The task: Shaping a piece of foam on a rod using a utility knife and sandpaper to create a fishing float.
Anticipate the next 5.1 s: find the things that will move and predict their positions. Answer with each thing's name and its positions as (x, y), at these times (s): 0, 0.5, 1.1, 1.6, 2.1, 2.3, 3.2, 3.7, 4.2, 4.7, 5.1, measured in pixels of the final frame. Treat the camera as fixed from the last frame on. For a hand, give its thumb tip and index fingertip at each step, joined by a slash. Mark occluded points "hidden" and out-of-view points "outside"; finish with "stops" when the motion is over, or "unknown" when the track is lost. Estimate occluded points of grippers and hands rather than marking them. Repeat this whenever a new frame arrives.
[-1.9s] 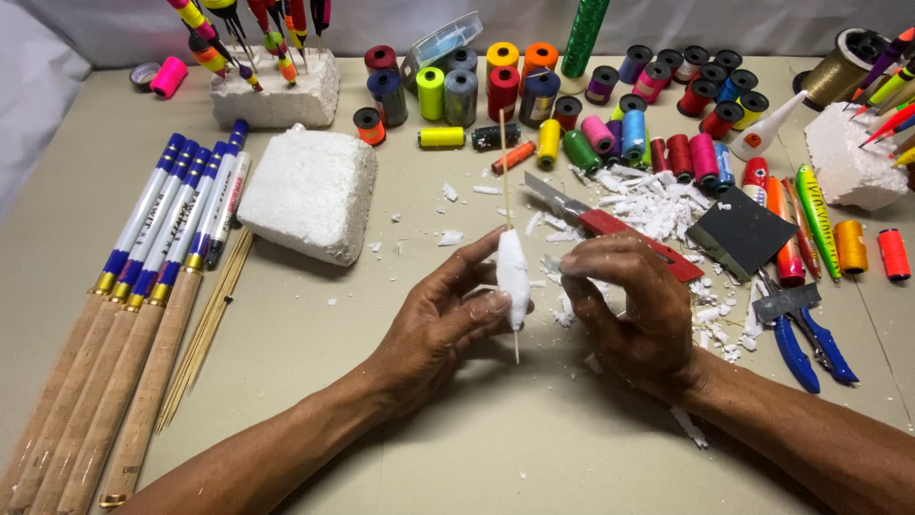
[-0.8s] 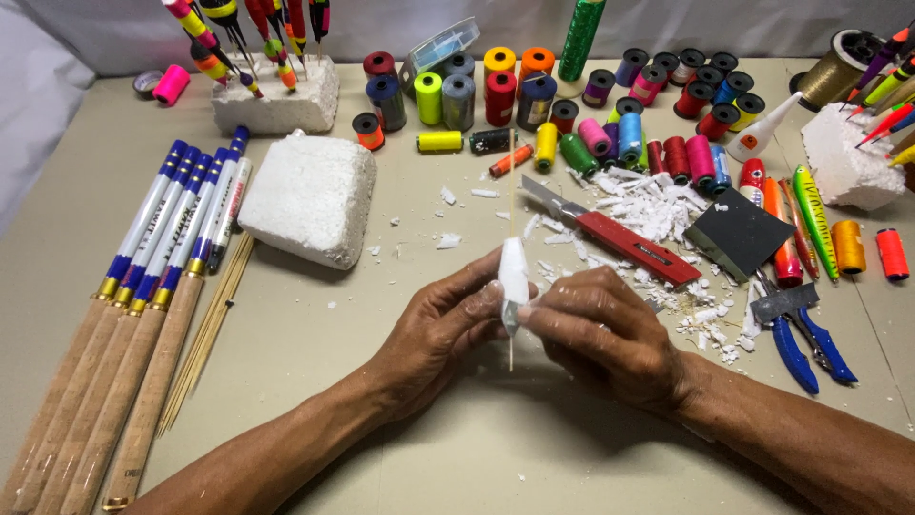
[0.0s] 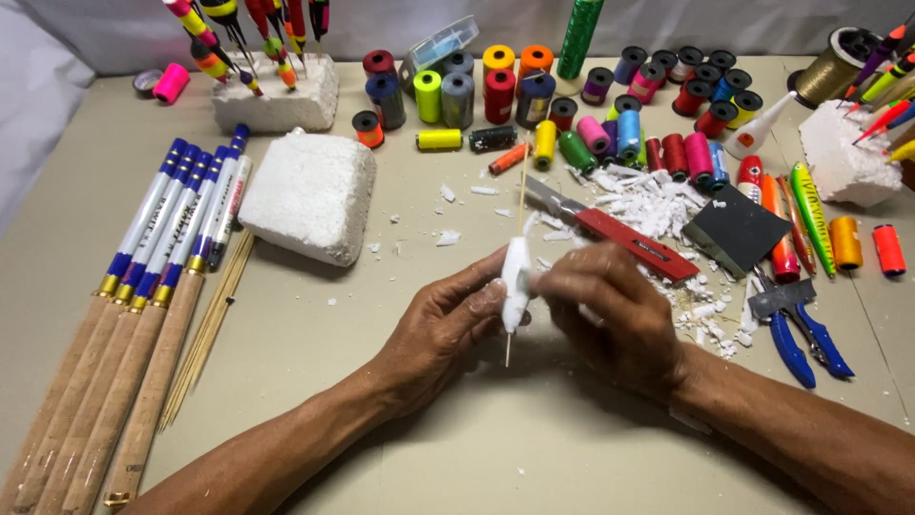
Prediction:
small grey-green sandpaper strip: (528, 282) (525, 284) (527, 277) (530, 278) (520, 303) (520, 300) (526, 279) (524, 288) (512, 310) (516, 306) (519, 309)
right hand: (552, 294)/(536, 277) (551, 299)/(532, 281) (552, 291)/(531, 274) (552, 293)/(532, 279) (546, 319)/(527, 302) (548, 301)/(528, 285) (547, 293)/(533, 276) (549, 304)/(531, 287) (539, 328)/(517, 308) (545, 321)/(521, 302) (546, 332)/(526, 305)

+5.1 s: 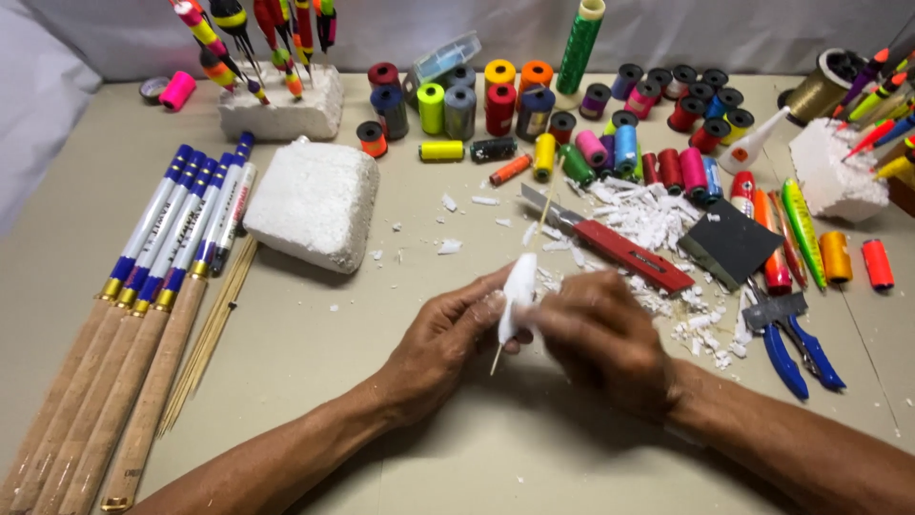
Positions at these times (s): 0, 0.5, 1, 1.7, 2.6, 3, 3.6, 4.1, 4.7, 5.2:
white foam float on a wooden skewer: (518, 295) (520, 295) (508, 291) (503, 288) (513, 284) (514, 288) (513, 283) (496, 271) (511, 283) (513, 285)
small grey-green sandpaper strip: (520, 315) (516, 313) (565, 227) (538, 274) (514, 302) (517, 306) (560, 238) (560, 251) (529, 266) (497, 321)
left hand: (503, 301)/(527, 262) (504, 303)/(527, 262) (492, 293)/(512, 255) (492, 291)/(514, 262) (498, 291)/(520, 254) (503, 296)/(521, 255) (501, 291)/(519, 252) (485, 278)/(500, 232) (498, 290)/(516, 241) (498, 294)/(519, 248)
right hand: (546, 337)/(527, 311) (540, 334)/(524, 312) (587, 246)/(577, 231) (556, 290)/(546, 279) (542, 316)/(524, 299) (543, 321)/(528, 300) (568, 255)/(561, 238) (574, 251)/(559, 236) (564, 275)/(556, 261) (542, 328)/(517, 308)

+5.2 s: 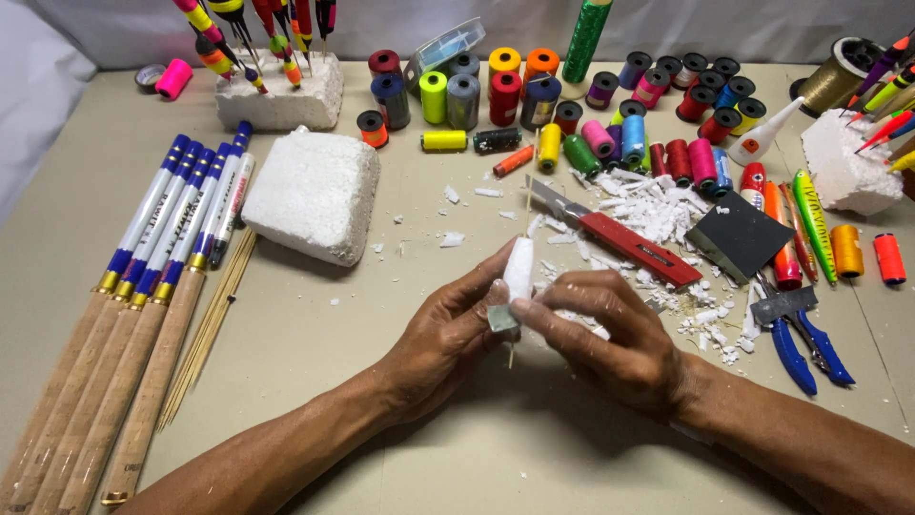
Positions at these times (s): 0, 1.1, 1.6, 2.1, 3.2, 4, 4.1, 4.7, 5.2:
small grey-green sandpaper strip: (503, 318) (526, 285) (525, 283) (529, 276) (514, 298) (527, 274) (551, 232) (542, 252) (532, 264)
right hand: (549, 325)/(523, 305) (567, 300)/(540, 274) (561, 292)/(540, 272) (576, 296)/(542, 271) (562, 323)/(530, 296) (561, 283)/(542, 268) (581, 253)/(564, 236) (571, 267)/(554, 249) (566, 278)/(547, 262)

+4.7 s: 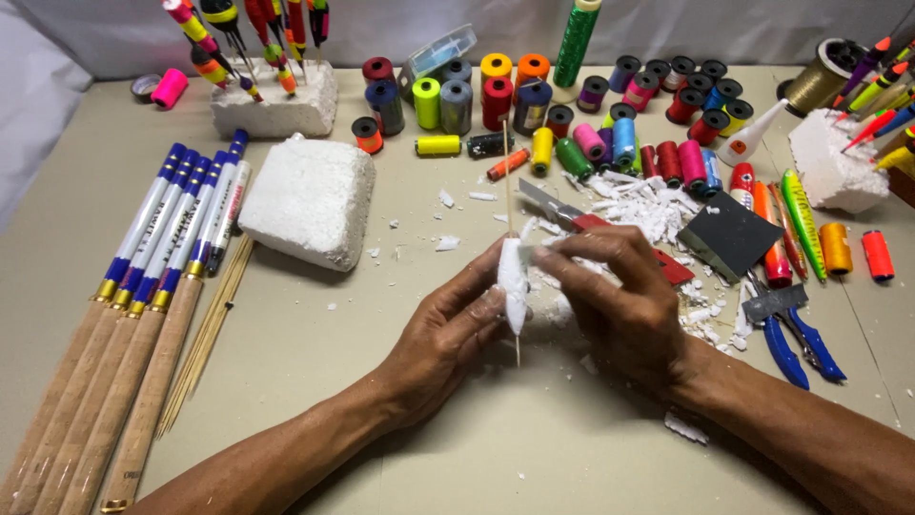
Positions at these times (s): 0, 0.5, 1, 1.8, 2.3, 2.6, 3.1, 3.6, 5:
white foam float on a wooden skewer: (513, 283) (519, 288) (504, 278) (490, 277) (475, 269) (482, 263) (476, 266) (490, 270) (490, 281)
small grey-green sandpaper strip: (530, 255) (521, 267) (560, 216) (559, 249) stops
red utility knife: (603, 227) (603, 227) (603, 227) (603, 227) (603, 227) (603, 227) (603, 227) (588, 224) (540, 290)
left hand: (504, 294)/(515, 235) (508, 302)/(519, 243) (493, 290)/(503, 233) (484, 273)/(504, 260) (457, 261)/(486, 241) (497, 284)/(459, 212) (462, 267)/(474, 217) (480, 281)/(476, 215) (473, 294)/(478, 225)
right hand: (561, 269)/(543, 252) (556, 280)/(536, 264) (586, 234)/(571, 216) (508, 325)/(503, 275) (513, 326)/(505, 339) (517, 325)/(519, 339) (550, 273)/(551, 275) (583, 246)/(585, 214) (556, 306)/(538, 274)

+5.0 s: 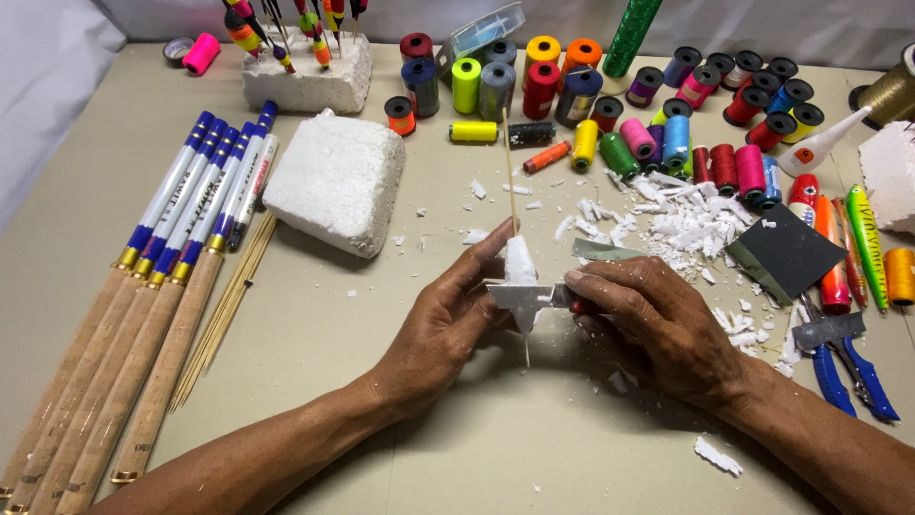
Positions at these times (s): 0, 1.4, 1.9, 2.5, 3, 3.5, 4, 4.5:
white foam float on a wooden skewer: (522, 283) (527, 292) (527, 293) (530, 296) (531, 298) (534, 302) (536, 307) (528, 308)
red utility knife: (579, 300) (582, 297) (583, 295) (586, 293) (588, 289) stops
left hand: (503, 295)/(513, 222) (518, 306)/(523, 233) (519, 304)/(526, 235) (520, 305)/(527, 235) (519, 307)/(526, 236) (524, 309)/(533, 237) (527, 314)/(541, 241) (519, 311)/(534, 239)
right hand: (590, 315)/(574, 280) (587, 309)/(573, 276) (589, 310)/(575, 272) (588, 309)/(577, 272) (593, 305)/(582, 268) stops

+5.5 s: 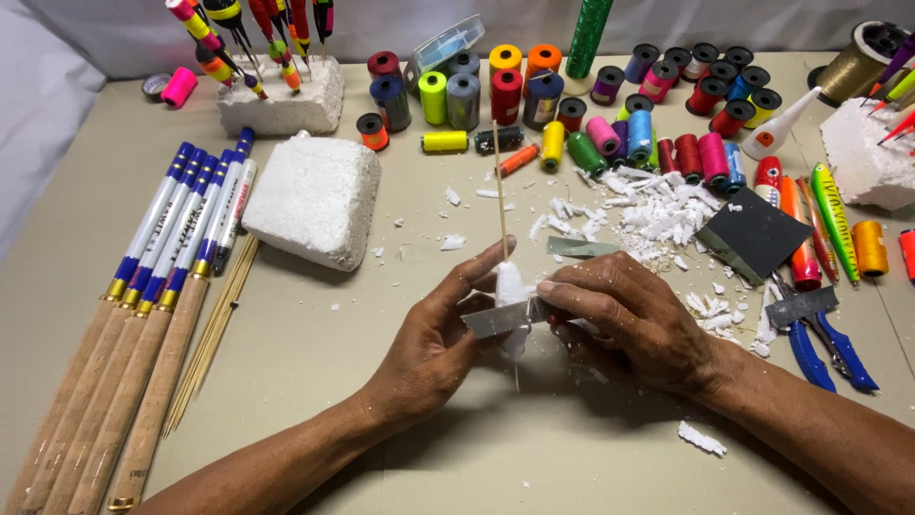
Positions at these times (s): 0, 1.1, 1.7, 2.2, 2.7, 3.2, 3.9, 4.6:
red utility knife: (553, 310) (557, 292) (558, 292) (563, 282) (560, 305) (556, 304) (559, 293) (563, 289)
left hand: (477, 332)/(512, 245) (500, 320)/(501, 245) (508, 329)/(511, 248) (499, 323)/(500, 245) (503, 318)/(500, 234) (508, 326)/(507, 241) stops
right hand: (562, 325)/(547, 292) (568, 310)/(552, 270) (567, 308)/(552, 272) (571, 301)/(558, 262) (572, 322)/(556, 283) (567, 318)/(549, 284) (570, 310)/(554, 271) (572, 310)/(556, 267)

